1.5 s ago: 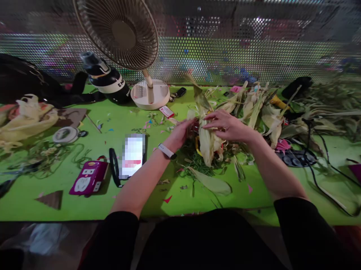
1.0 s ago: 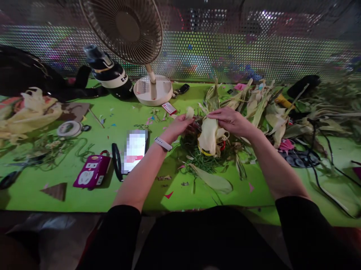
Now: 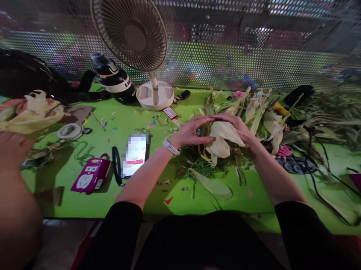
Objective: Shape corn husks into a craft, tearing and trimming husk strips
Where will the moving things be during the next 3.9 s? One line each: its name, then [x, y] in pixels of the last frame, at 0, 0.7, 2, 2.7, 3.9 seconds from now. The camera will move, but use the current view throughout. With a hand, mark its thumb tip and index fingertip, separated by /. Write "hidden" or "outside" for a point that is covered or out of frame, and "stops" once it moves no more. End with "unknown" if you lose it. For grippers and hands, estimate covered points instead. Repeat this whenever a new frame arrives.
bunch of pale corn husks: [222, 140] [211, 152] [206, 157] [207, 163] [193, 198]
broad pale corn husk: hidden [215, 122] [207, 129] [223, 105] [257, 162]
left hand: [214, 140]/[216, 121] [217, 130]/[215, 124] [213, 132]/[209, 117] [211, 145]/[218, 127] [206, 180]/[229, 168]
right hand: [221, 128]/[209, 120] [216, 121]/[221, 129] [209, 129]/[208, 124] [217, 124]/[220, 125] [259, 172]/[269, 175]

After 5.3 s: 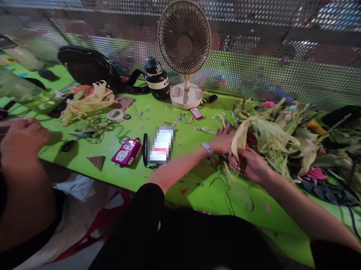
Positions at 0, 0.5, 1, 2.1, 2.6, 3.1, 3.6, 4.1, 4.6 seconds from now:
broad pale corn husk: [240, 138] [217, 132] hidden [214, 137] [216, 143] [220, 142] [215, 133] [215, 133] [218, 136]
left hand: [237, 149]/[237, 130] [217, 121]/[220, 131] unknown
right hand: [234, 147]/[234, 156] [216, 138]/[219, 144] [220, 137]/[225, 135] [218, 144]/[219, 141] [221, 145]/[223, 147] [228, 144]/[227, 146] [223, 142]/[221, 134] [247, 130]/[243, 134] [243, 134]/[240, 136]

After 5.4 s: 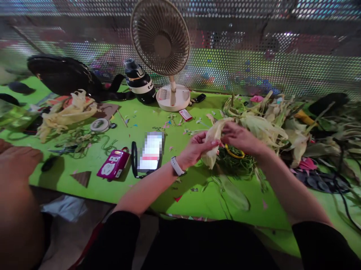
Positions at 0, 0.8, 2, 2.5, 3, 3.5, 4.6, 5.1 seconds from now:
broad pale corn husk: [213, 143] [216, 143] [216, 131] [216, 137] [217, 135] [215, 138] [213, 141] [214, 141]
left hand: [220, 142]/[217, 138] [226, 143]/[222, 141] [213, 135]/[207, 136] [215, 137]/[208, 138] [214, 138]/[209, 139] [215, 139]/[213, 140] [215, 145]/[214, 145] [215, 144]/[213, 144]
right hand: [222, 138]/[221, 125] [225, 131]/[227, 121] [216, 135]/[217, 134] [217, 131]/[221, 137] [216, 133]/[221, 136] [214, 139]/[216, 140] [214, 144]/[214, 147] [214, 144]/[215, 145]

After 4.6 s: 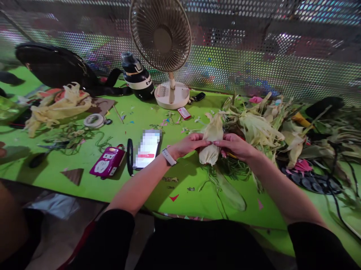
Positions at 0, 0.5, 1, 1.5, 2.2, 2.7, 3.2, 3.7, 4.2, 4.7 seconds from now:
broad pale corn husk: [212, 140] [213, 140] [214, 140] [214, 143] [212, 143] [212, 150] [213, 150] [213, 151] [212, 149] [210, 140]
left hand: [214, 144]/[213, 144] [214, 143]/[212, 144] [214, 146]/[215, 147] [212, 142]/[213, 142] [213, 143]/[212, 144] [211, 145]/[211, 146] [213, 147]/[212, 147] [213, 146]/[211, 149] [212, 139]/[208, 140] [211, 133]/[205, 136]

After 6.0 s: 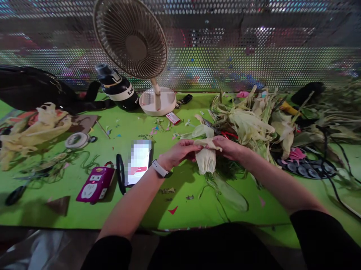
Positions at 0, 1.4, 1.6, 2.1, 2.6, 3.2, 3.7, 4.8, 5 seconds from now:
broad pale corn husk: [206, 154] [210, 155] [208, 157] [201, 134] [243, 121] [206, 139] [201, 141] [202, 147] [204, 151]
torn corn husk strip: hidden hidden hidden hidden [118, 115] [209, 175] stops
left hand: [206, 148]/[204, 149] [202, 152]/[202, 154] [201, 154]/[202, 152] [189, 128]/[187, 128] [128, 112]/[124, 111] [202, 137]/[199, 137] [178, 119]/[182, 126] [205, 145]/[201, 150] [204, 147]/[201, 150]
right hand: [205, 149]/[206, 150] [208, 152]/[211, 153] [207, 150]/[211, 152] [210, 131]/[213, 131] [230, 113]/[232, 120] [200, 147]/[204, 147] stops

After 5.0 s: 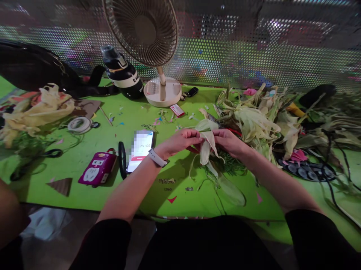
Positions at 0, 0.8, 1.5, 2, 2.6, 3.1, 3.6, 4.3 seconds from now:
broad pale corn husk: [207, 145] [206, 145] [214, 140] [209, 128] [204, 148] [208, 144] [211, 140] [208, 150]
left hand: [208, 140]/[204, 143] [207, 145]/[203, 147] [203, 141]/[204, 144] [196, 123]/[193, 127] [185, 141]/[186, 143] [178, 143]/[179, 139] [200, 145]/[201, 147] [205, 147]/[203, 148]
right hand: [204, 142]/[206, 143] [205, 144]/[208, 147] [210, 141]/[217, 144] [219, 120]/[223, 122] [198, 144]/[204, 146] [198, 153]/[200, 150] [208, 140]/[213, 144] [204, 146]/[210, 146]

